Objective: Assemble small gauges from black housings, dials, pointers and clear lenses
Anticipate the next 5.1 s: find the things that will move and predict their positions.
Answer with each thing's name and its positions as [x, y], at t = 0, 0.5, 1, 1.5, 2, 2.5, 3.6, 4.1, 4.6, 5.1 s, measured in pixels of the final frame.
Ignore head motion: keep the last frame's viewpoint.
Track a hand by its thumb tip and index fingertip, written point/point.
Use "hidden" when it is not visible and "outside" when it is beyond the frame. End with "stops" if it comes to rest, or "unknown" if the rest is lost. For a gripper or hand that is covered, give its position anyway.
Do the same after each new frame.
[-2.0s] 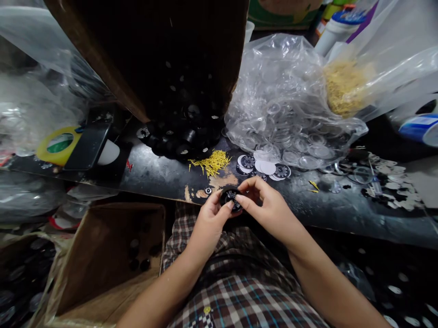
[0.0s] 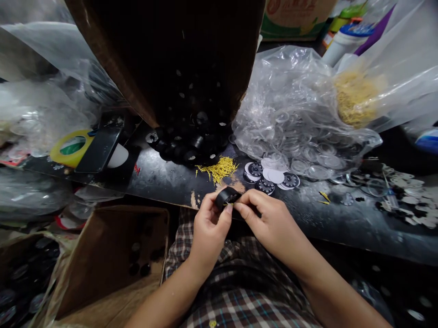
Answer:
black round gauge housing with dial: [227, 197] [226, 192] [237, 194] [237, 194] [229, 195] [250, 190] hidden hidden hidden hidden
yellow pointer: [231, 203] [231, 196] [234, 194] [237, 193] [228, 195] [250, 190] hidden hidden hidden hidden
clear round lens: hidden hidden hidden [274, 164] [258, 187] [252, 190] hidden hidden hidden hidden
left hand: [232, 203]/[231, 197] [231, 200]/[231, 186] [237, 200]/[235, 187] [230, 192]/[234, 184] [215, 193]/[234, 183] [241, 193]/[249, 183] [140, 238]/[130, 227] [185, 174]/[181, 157] [191, 158]/[186, 144] [199, 159]/[195, 148]
right hand: [237, 204]/[240, 215] [238, 202]/[237, 203] [248, 194]/[246, 198] [277, 162]/[272, 155] [270, 186]/[256, 173] [262, 189]/[253, 172] unknown

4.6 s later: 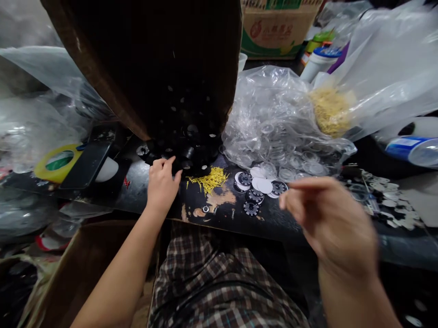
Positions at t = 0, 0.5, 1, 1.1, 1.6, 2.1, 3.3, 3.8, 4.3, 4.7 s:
black round gauge housing: hidden [180, 169] [193, 198] [201, 206] [208, 201] [229, 209] [185, 207] [191, 203] [202, 202] [203, 205]
black printed dial: hidden hidden [272, 180] [268, 182] [239, 202] [233, 208] [185, 207] [191, 202] [202, 202] [203, 204]
yellow pointer: hidden hidden hidden hidden hidden hidden hidden [219, 193] [216, 201] [220, 205]
left hand: [180, 170]/[176, 157] [188, 171]/[185, 160] [188, 194]/[187, 186] [193, 199]/[199, 191] [199, 199]/[209, 190] [228, 213]/[229, 196] [187, 209]/[188, 199] [195, 205]/[197, 197] [204, 203]/[208, 197] [202, 205]/[200, 192]
right hand: [294, 188]/[277, 184] [261, 191]/[260, 181] [271, 185]/[266, 181] [271, 184]/[267, 182] [243, 200]/[241, 199] [238, 203]/[237, 203] [211, 191]/[212, 192] [222, 193]/[222, 195] [220, 203]/[219, 203] [225, 206]/[227, 212]

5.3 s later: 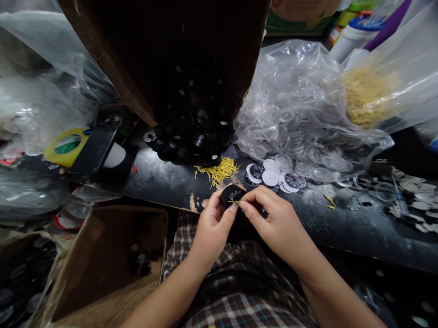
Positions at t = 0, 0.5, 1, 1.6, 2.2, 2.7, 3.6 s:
black round gauge housing: [232, 196] [233, 201] [232, 198] [238, 198] [239, 196] [237, 195] [246, 199]
black printed dial: [233, 196] [237, 202] [233, 198] [238, 198] [239, 196] [237, 195] [246, 199]
yellow pointer: [235, 201] [237, 207] [236, 201] [239, 198] [238, 195] [236, 194] [246, 199]
clear round lens: hidden hidden hidden hidden [267, 175] [252, 193] [247, 199]
left hand: [237, 203]/[237, 191] [237, 209]/[238, 199] [238, 207]/[238, 190] [236, 200]/[236, 188] [231, 193]/[239, 189] [227, 193]/[239, 192] [240, 200]/[245, 190]
right hand: [243, 203]/[242, 209] [244, 208]/[246, 218] [246, 206]/[242, 206] [274, 172]/[270, 173] [276, 178]/[267, 164] [263, 192]/[249, 178] [257, 199]/[246, 182]

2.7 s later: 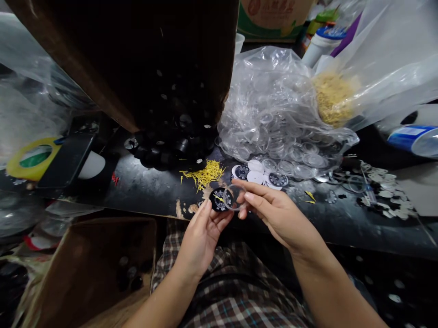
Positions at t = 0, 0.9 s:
yellow pointer: [220, 199] [229, 203]
left hand: [210, 198]/[223, 196] [223, 204]/[228, 194]

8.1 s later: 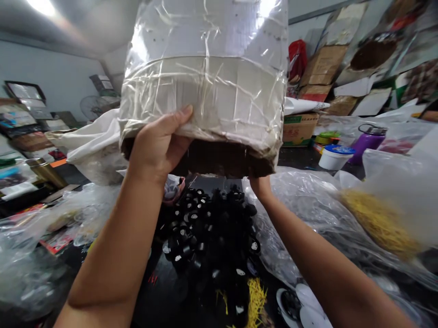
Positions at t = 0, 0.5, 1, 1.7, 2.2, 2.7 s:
large taped cardboard box: [205, 91] [221, 141] [212, 134] [211, 146] [191, 210] [191, 210]
left hand: [186, 115]/[184, 97] [220, 104]/[225, 113] [208, 183]/[207, 178] [195, 156]/[197, 158] [147, 224]/[158, 208] outside

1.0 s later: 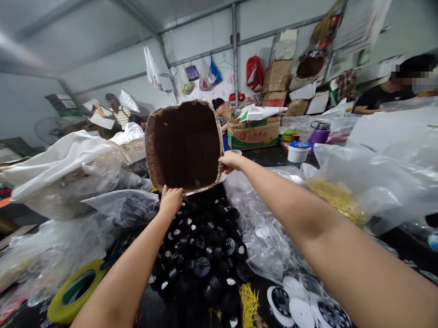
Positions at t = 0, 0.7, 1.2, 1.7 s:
large taped cardboard box: [185, 148] [183, 161] [166, 232] [166, 232]
left hand: [189, 196]/[187, 191] [167, 173]/[170, 175] [117, 259]/[130, 237] outside
right hand: [216, 159]/[218, 160] [223, 132]/[221, 139] unknown

